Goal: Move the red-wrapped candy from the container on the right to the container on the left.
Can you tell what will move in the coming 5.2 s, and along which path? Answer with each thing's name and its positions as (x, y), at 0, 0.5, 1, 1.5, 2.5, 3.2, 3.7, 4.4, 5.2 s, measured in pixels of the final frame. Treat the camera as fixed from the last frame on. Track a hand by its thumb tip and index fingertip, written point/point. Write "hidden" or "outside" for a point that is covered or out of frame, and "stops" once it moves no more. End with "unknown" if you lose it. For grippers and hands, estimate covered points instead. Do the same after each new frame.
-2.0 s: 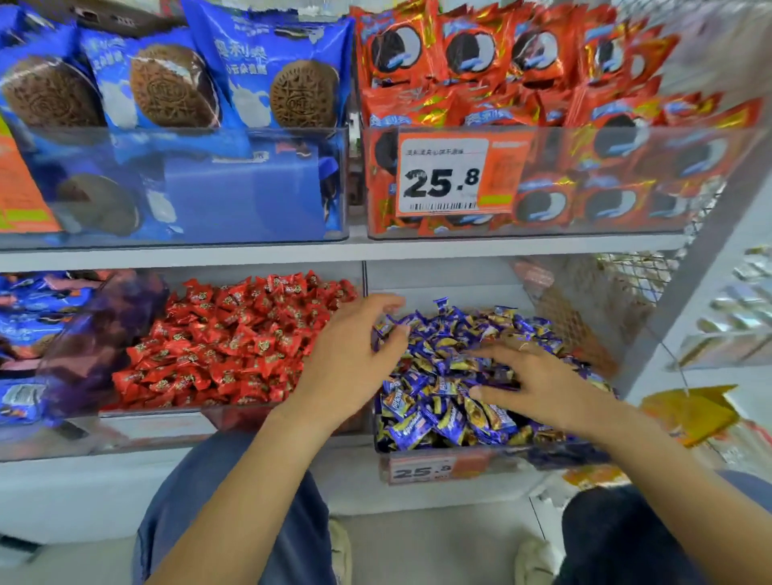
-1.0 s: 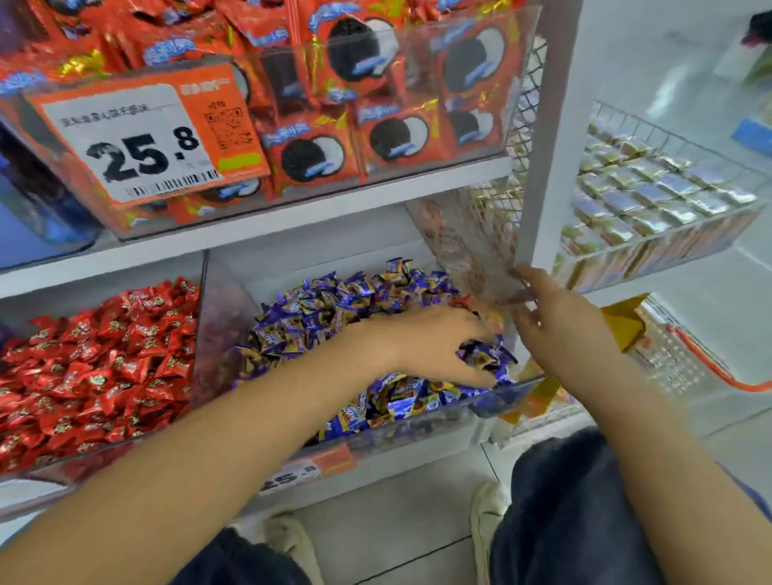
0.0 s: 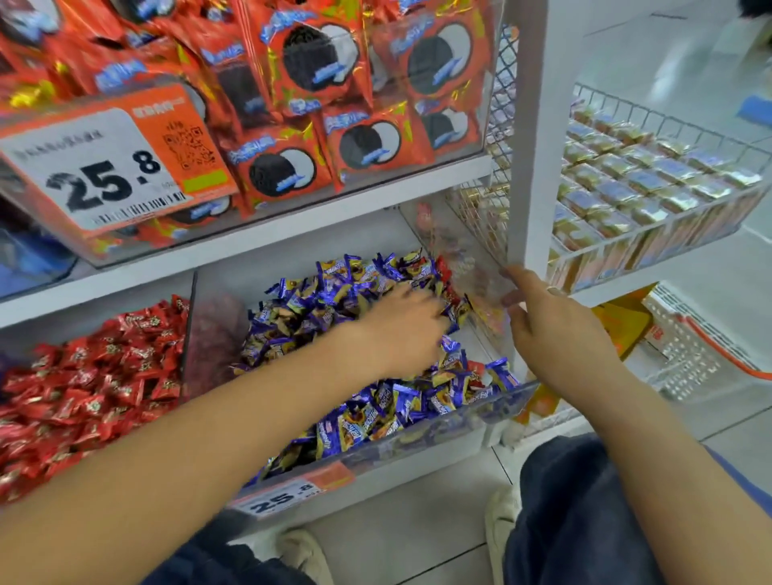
left hand: (443, 345)/(443, 319) (408, 304)/(392, 268) (335, 321)/(300, 316) (426, 317)/(426, 280) (323, 442)/(386, 384) (395, 338)/(403, 303) (437, 352)/(431, 318) (360, 318)/(358, 312) (323, 380)/(339, 311)
right hand: (511, 302)/(502, 263) (513, 303)/(504, 263) (511, 304)/(501, 264) (513, 303)/(502, 261) (509, 304)/(499, 267) (506, 305)/(499, 265) (510, 315)/(500, 269) (412, 303)/(387, 290) (415, 349)/(382, 311)

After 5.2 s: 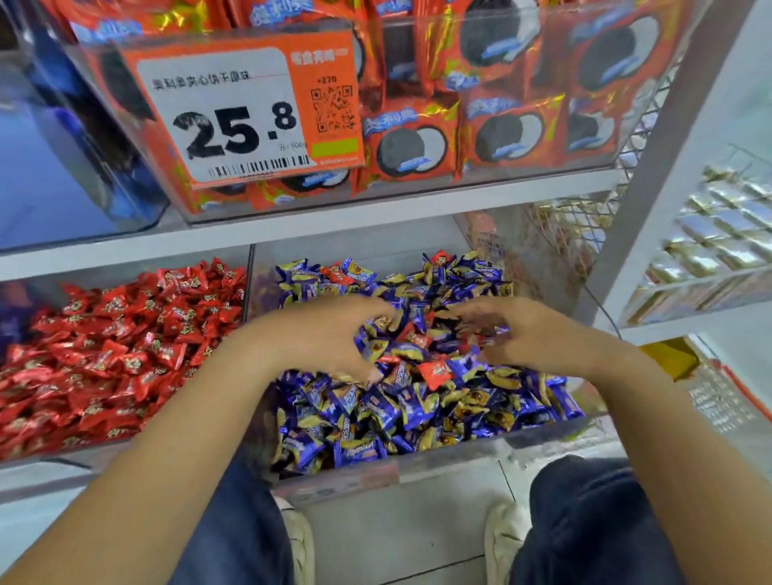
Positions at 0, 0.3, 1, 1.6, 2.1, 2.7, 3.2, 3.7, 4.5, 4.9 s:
handful of red-wrapped candies: hidden hidden hidden hidden (404, 333) (408, 347) (360, 295) (366, 337) (374, 397) (363, 308)
handful of red-wrapped candies: hidden hidden (476, 315) (437, 357) (452, 298) (438, 319) (461, 318) (436, 339) (438, 349) (485, 293)
left hand: (382, 376)/(400, 305) (403, 323)/(389, 326) (355, 303)/(372, 304) (384, 340)/(389, 327) (419, 332)/(405, 344) (424, 346)/(420, 348) (370, 289)/(367, 299) (372, 352)/(383, 324) (379, 365)/(390, 356) (382, 296)/(376, 303)
right hand: (476, 359)/(443, 312) (480, 320)/(463, 300) (456, 311)/(445, 317) (420, 364)/(426, 354) (439, 296)/(434, 305) (436, 320)/(427, 317) (436, 312)/(441, 327) (435, 344)/(437, 339) (421, 364)/(416, 353) (451, 300)/(472, 308)

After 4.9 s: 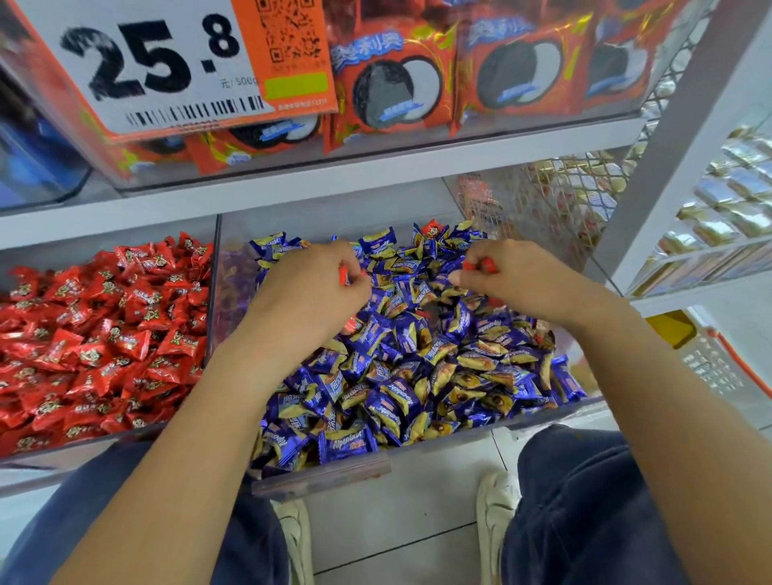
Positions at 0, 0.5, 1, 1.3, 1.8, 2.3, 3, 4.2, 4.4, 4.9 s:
handful of red-wrapped candies: (347, 287) (340, 290) (328, 287) (189, 283) (86, 297) hidden hidden hidden hidden hidden
handful of red-wrapped candies: (482, 267) (424, 303) (441, 254) (366, 297) (117, 296) hidden hidden hidden hidden hidden
handful of red-wrapped candies: hidden hidden hidden hidden hidden hidden hidden (347, 322) (336, 309) hidden
handful of red-wrapped candies: hidden hidden hidden hidden hidden hidden hidden (408, 297) (522, 257) hidden
left hand: (368, 273)/(362, 280) (351, 283)/(339, 298) (337, 285)/(324, 296) (237, 272)/(211, 276) (84, 274)/(93, 275) (273, 244)/(282, 224) (394, 285)/(388, 285) (353, 319)/(359, 310) (340, 313)/(354, 309) (400, 363)/(399, 324)
right hand: (445, 275)/(468, 284) (431, 305)/(435, 308) (426, 257)/(436, 261) (344, 286)/(352, 287) (74, 304)/(95, 272) (430, 289)/(429, 263) (403, 263)/(386, 252) (408, 307)/(405, 296) (490, 282)/(497, 262) (486, 299)/(477, 333)

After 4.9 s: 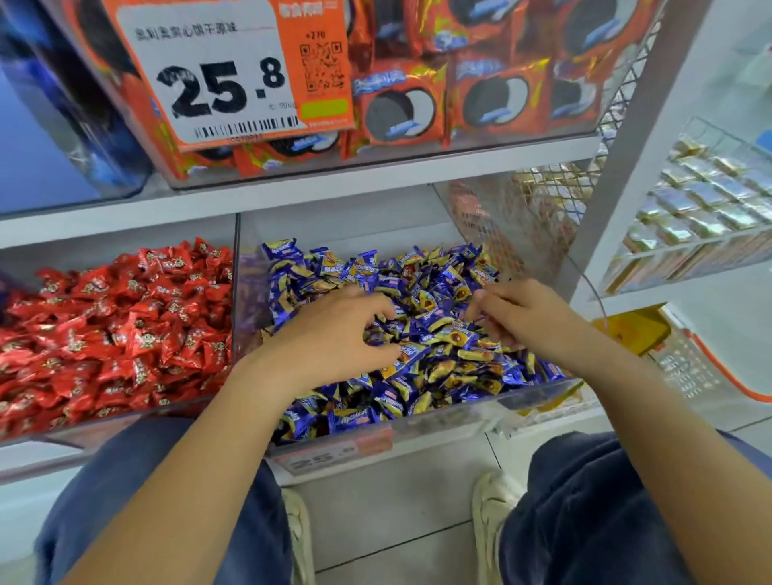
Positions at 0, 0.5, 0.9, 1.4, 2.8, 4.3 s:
left hand: (401, 347)/(399, 315) (338, 318)/(343, 295) (372, 361)/(381, 328) (383, 394)/(437, 390) (362, 369)/(394, 363) (389, 273)/(414, 246)
right hand: (476, 291)/(469, 321) (436, 328)/(412, 328) (387, 396)/(376, 361) (456, 304)/(442, 287) (459, 298)/(445, 289) (462, 292)/(452, 283)

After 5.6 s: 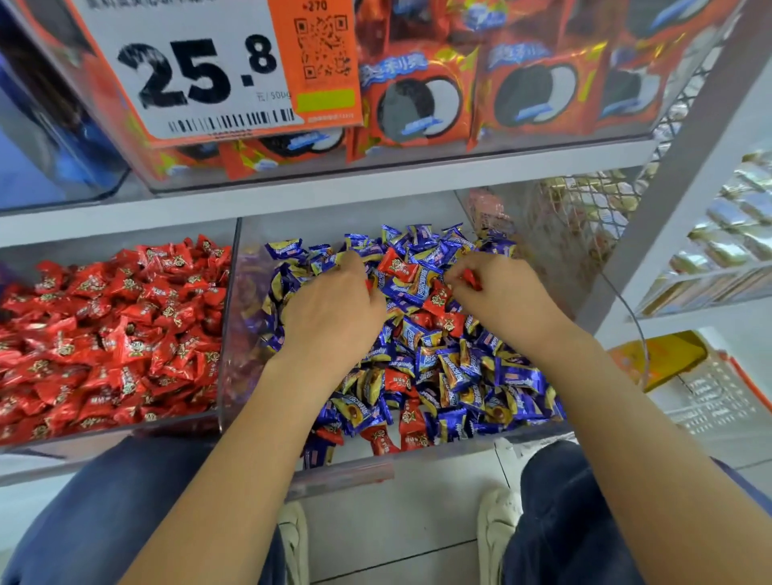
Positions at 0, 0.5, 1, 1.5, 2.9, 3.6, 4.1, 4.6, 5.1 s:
handful of red-wrapped candies: (369, 287) (407, 274) (416, 288) (418, 328) (298, 317) (352, 383) (366, 395) (375, 437) (371, 357)
handful of red-wrapped candies: (469, 279) (453, 297) (443, 324) (470, 295) (422, 323) (426, 360) (415, 410) (419, 420) (395, 432)
left hand: (370, 279)/(355, 271) (395, 265)/(407, 235) (419, 280)/(426, 278) (397, 323)/(411, 310) (331, 329)/(346, 324) (377, 392)/(361, 379) (389, 414)/(401, 406) (360, 419)/(377, 435) (385, 368)/(364, 350)
right hand: (459, 278)/(446, 279) (448, 302)/(448, 290) (428, 327)/(443, 308) (451, 308)/(470, 311) (398, 335)/(398, 332) (413, 368)/(407, 368) (410, 423)/(403, 397) (413, 433)/(396, 433) (390, 443)/(377, 448)

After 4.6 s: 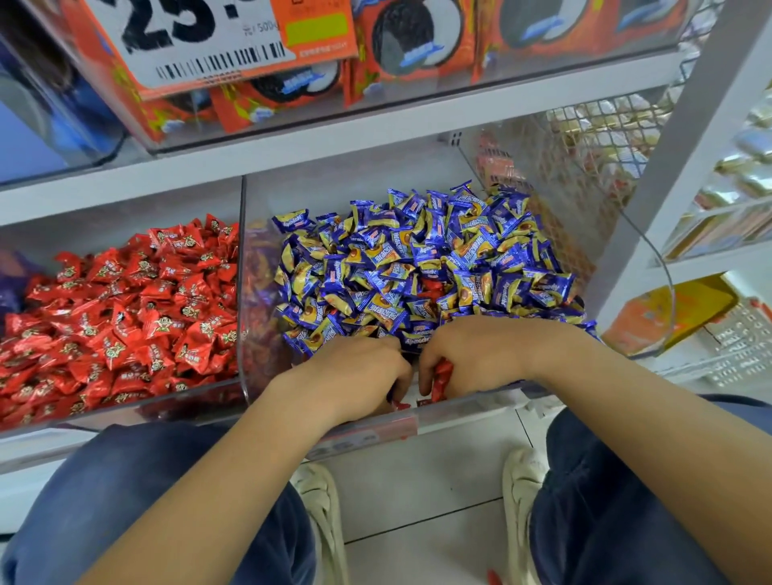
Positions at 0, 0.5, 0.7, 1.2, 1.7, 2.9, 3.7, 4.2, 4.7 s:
handful of red-wrapped candies: (396, 398) (386, 315) (389, 312) (367, 296) (402, 292) (341, 258) (274, 257) (273, 258) (96, 281)
handful of red-wrapped candies: (439, 379) (415, 390) (413, 398) (388, 394) (476, 294) (457, 273) (351, 339) (347, 404) (226, 276)
left hand: (380, 381)/(398, 396) (401, 323)/(379, 310) (385, 313)/(384, 312) (375, 297)/(365, 293) (411, 281)/(397, 298) (354, 243)/(352, 243) (275, 245)/(294, 253) (275, 249)/(289, 257) (97, 280)/(112, 276)
right hand: (434, 391)/(416, 393) (411, 401)/(398, 407) (379, 397)/(386, 414) (362, 393)/(394, 406) (451, 277)/(463, 281) (432, 285)/(426, 275) (337, 357)/(328, 353) (335, 416)/(342, 419) (202, 291)/(201, 284)

